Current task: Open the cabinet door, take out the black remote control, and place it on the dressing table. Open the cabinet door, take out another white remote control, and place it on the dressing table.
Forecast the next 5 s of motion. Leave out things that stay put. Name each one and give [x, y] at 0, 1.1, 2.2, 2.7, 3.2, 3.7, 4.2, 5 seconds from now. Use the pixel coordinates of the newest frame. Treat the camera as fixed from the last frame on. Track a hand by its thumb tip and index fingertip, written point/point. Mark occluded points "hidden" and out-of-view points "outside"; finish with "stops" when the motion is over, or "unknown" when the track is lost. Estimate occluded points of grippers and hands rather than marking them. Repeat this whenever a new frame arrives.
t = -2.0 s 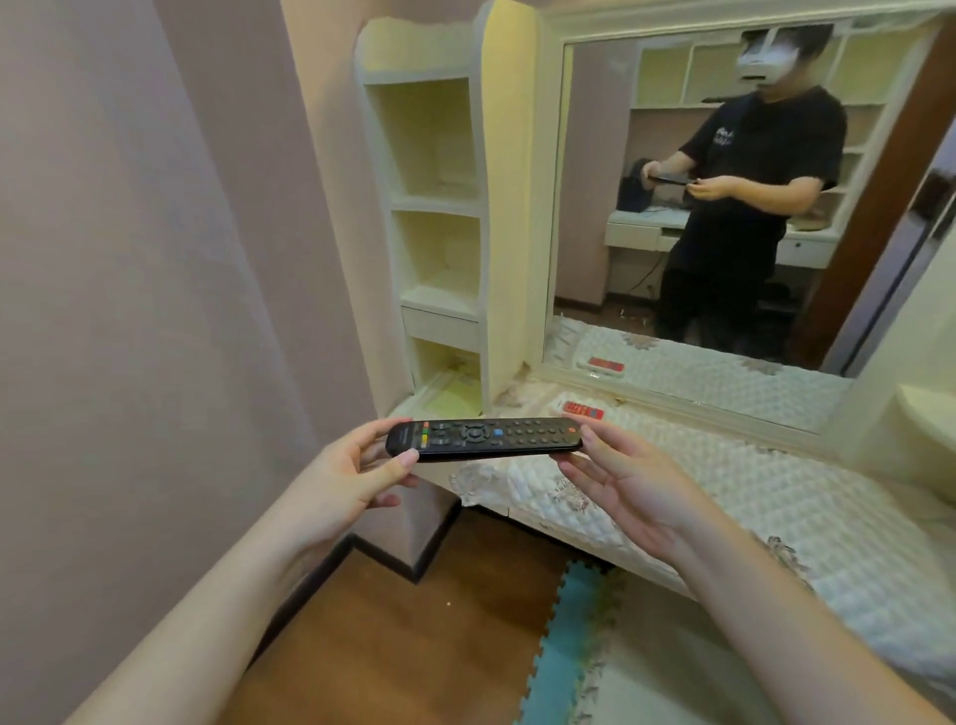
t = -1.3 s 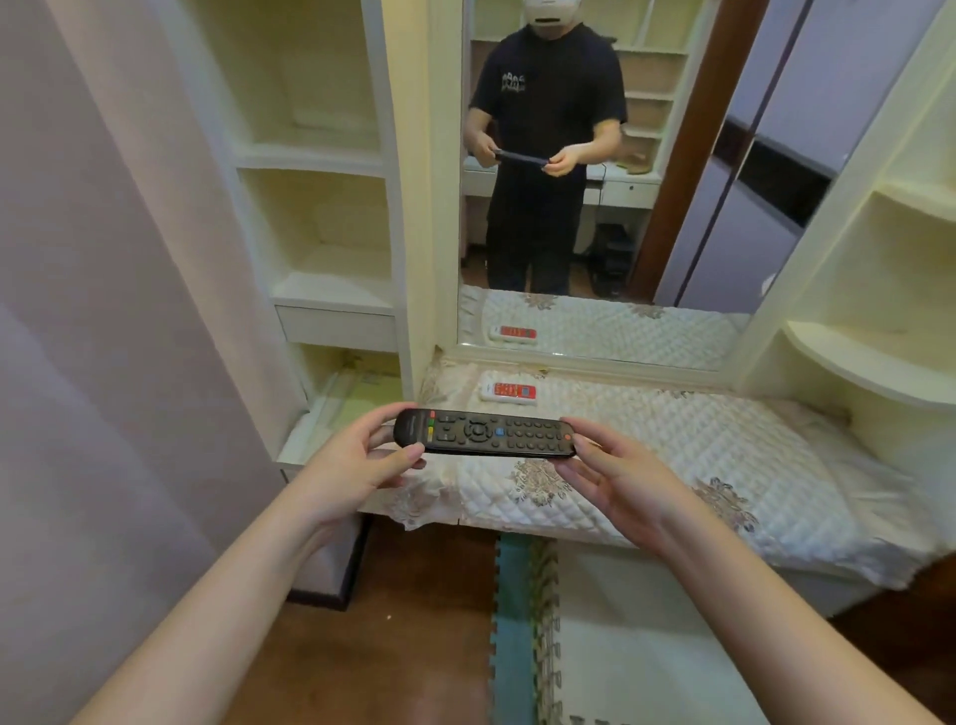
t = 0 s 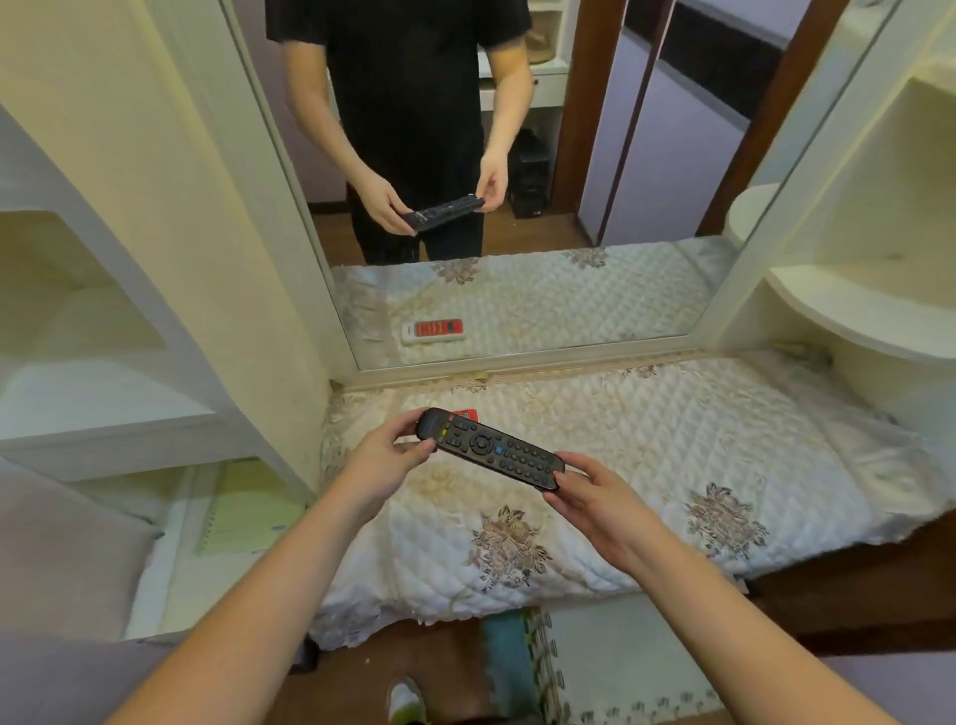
black remote control: [491, 448] [508, 449] [526, 460] stops
left hand: [431, 446]/[429, 414] [467, 395]/[477, 373] [493, 406]/[514, 399] [498, 455]/[506, 441] [504, 480]/[514, 478] [478, 499]/[495, 501] [426, 557]/[438, 521] outside
right hand: [553, 476]/[548, 460] [529, 495]/[526, 485] [557, 491]/[545, 482] [557, 474]/[545, 469] [559, 478]/[551, 475] [534, 486]/[533, 493] [475, 546]/[492, 527] outside

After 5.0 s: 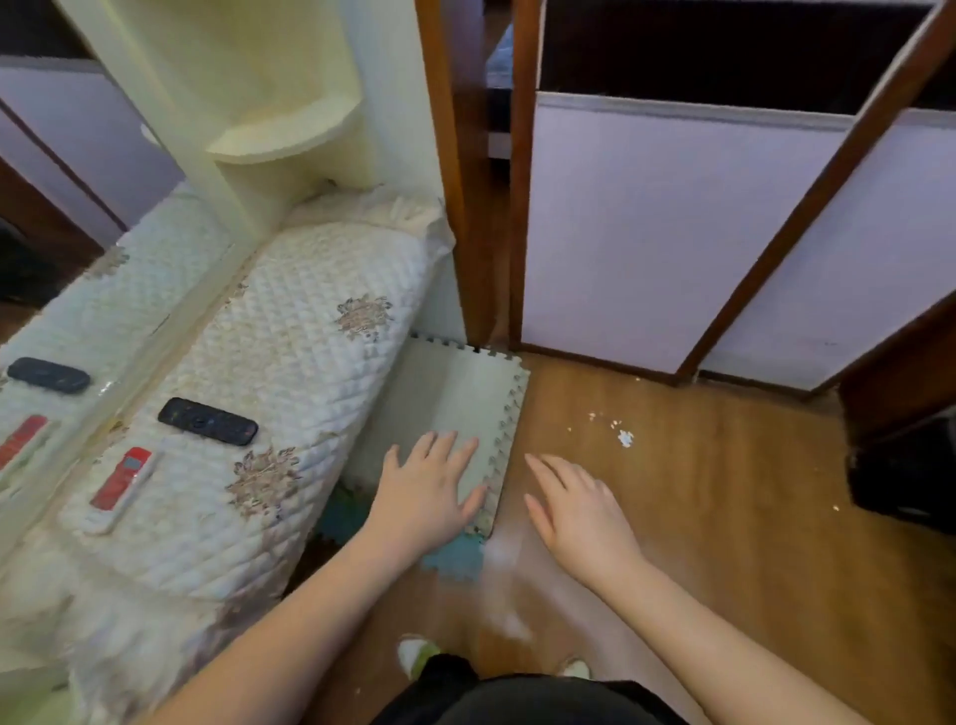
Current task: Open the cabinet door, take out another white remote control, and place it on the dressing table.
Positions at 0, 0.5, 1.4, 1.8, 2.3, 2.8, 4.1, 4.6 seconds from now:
left hand: [488, 477]/[474, 429] [721, 436]/[716, 380] outside outside outside outside unknown
right hand: [527, 496]/[529, 455] [769, 476]/[778, 443] outside outside outside outside unknown

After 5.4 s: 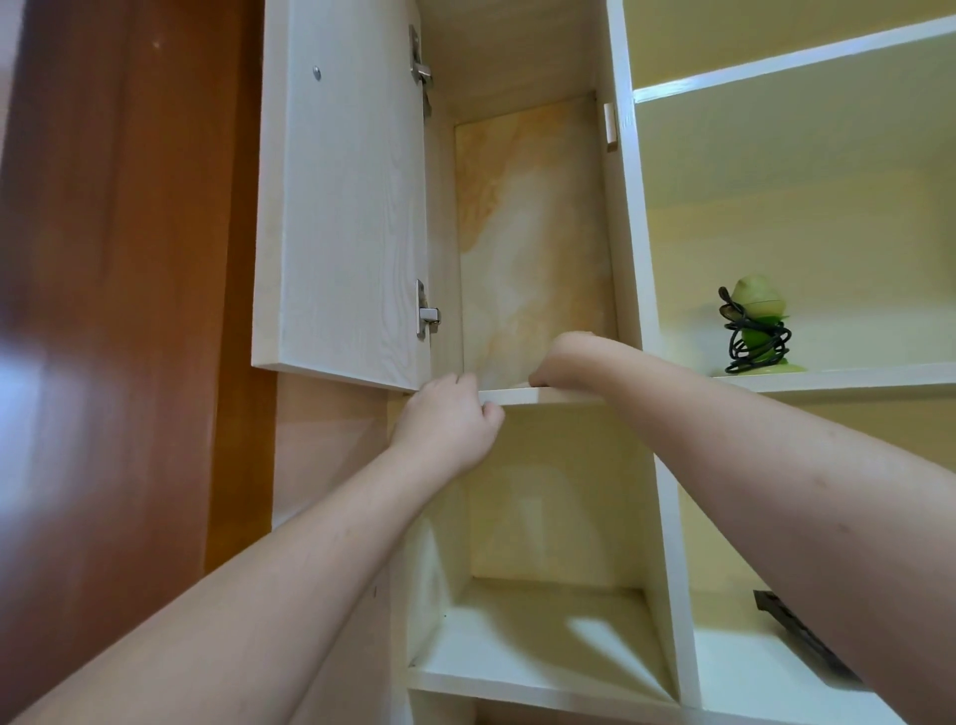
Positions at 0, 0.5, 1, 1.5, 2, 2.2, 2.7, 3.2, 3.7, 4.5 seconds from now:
white remote control with orange face: [513, 377] [514, 376] [540, 357] [562, 392] [542, 549] [535, 624] outside hidden hidden hidden
left hand: [483, 393]/[470, 387] [491, 376]/[478, 365] [476, 326]/[499, 351] [492, 370]/[509, 390] [515, 577]/[479, 541] [525, 684]/[448, 614] outside unknown
right hand: [541, 374]/[566, 385] [540, 365]/[568, 364] [576, 357]/[589, 320] [629, 396]/[616, 356] [634, 584]/[598, 501] [646, 662]/[603, 562] outside unknown

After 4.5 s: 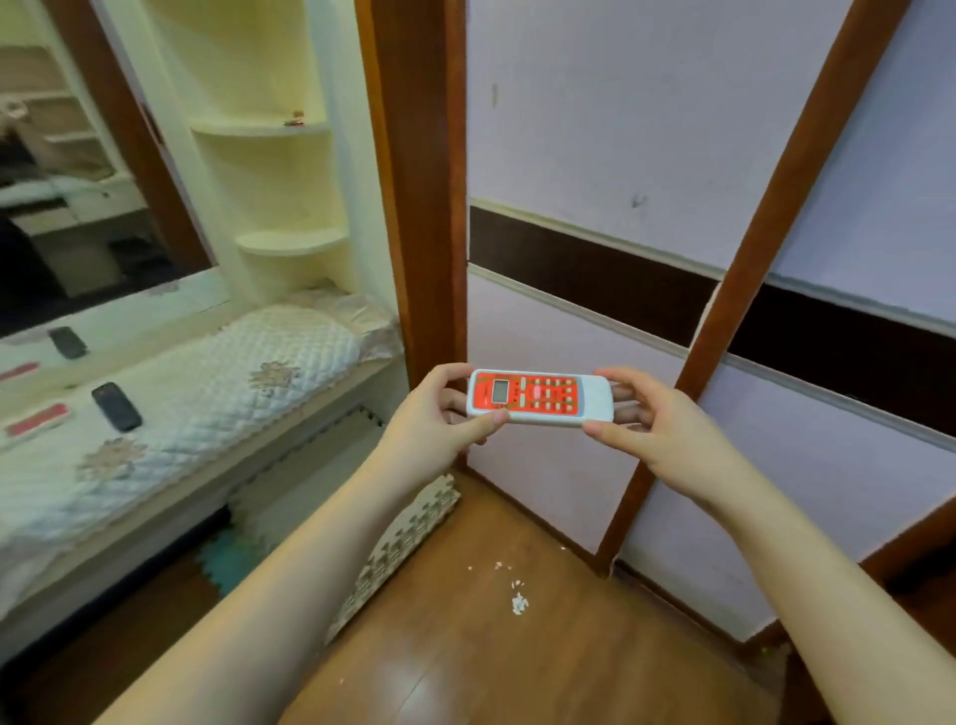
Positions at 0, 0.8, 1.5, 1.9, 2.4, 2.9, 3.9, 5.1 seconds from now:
white remote control with orange face: [539, 398] [176, 418] [54, 450] outside outside outside outside [20, 416]
left hand: [510, 409]/[482, 367] [155, 447]/[117, 420] [43, 484]/outside outside outside outside outside outside
right hand: [584, 425]/[592, 369] [240, 422]/[231, 377] [140, 448]/[120, 418] outside [22, 457]/[6, 430] [52, 406]/[41, 386] [45, 433]/[52, 412] [75, 416]/[73, 419]

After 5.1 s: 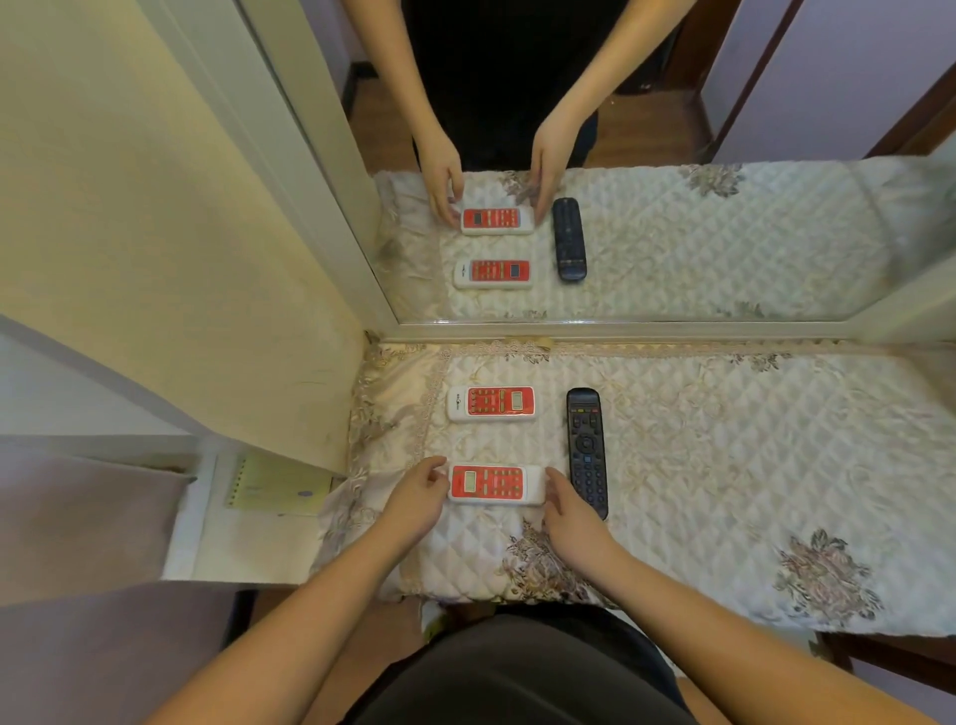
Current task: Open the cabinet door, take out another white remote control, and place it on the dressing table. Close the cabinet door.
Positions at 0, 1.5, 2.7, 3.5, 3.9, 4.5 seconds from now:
white remote control with orange face: [497, 483] [486, 497] [483, 554] hidden hidden hidden
left hand: [441, 475]/[443, 457] [456, 499]/[455, 468] outside/[585, 717] outside outside unknown
right hand: [546, 495]/[536, 471] [531, 492]/[518, 482] outside outside unknown

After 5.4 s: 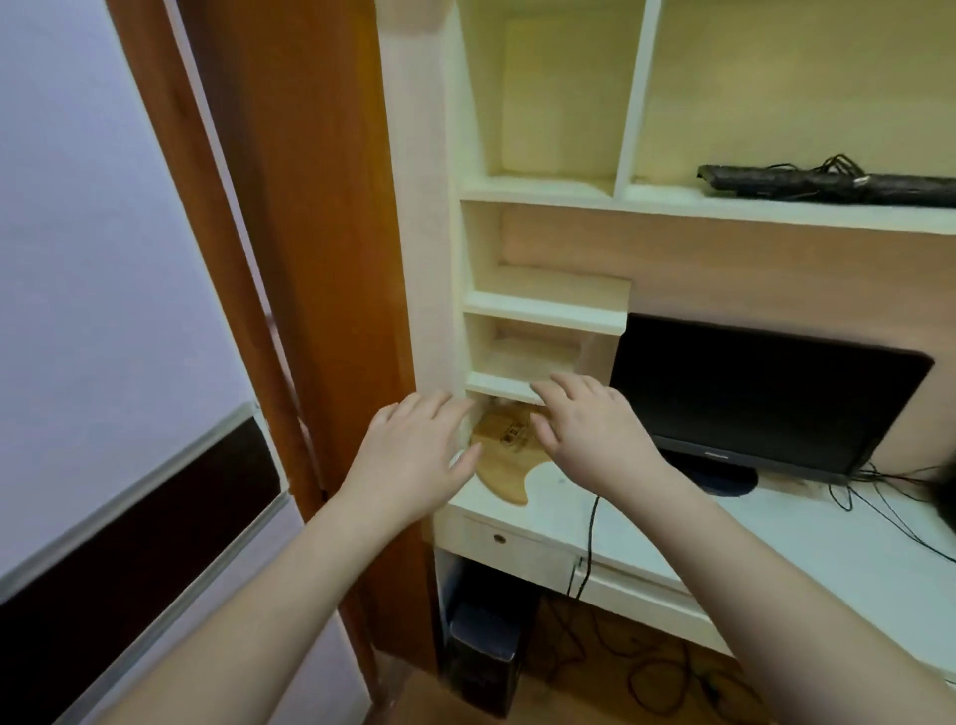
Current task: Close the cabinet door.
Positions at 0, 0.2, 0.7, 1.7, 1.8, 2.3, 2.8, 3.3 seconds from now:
left hand: [482, 436]/[474, 388] [491, 352]/[487, 309] [533, 177]/[530, 147] outside outside outside outside outside
right hand: [534, 414]/[536, 380] [528, 345]/[533, 313] [569, 179]/[573, 150] outside outside outside outside outside

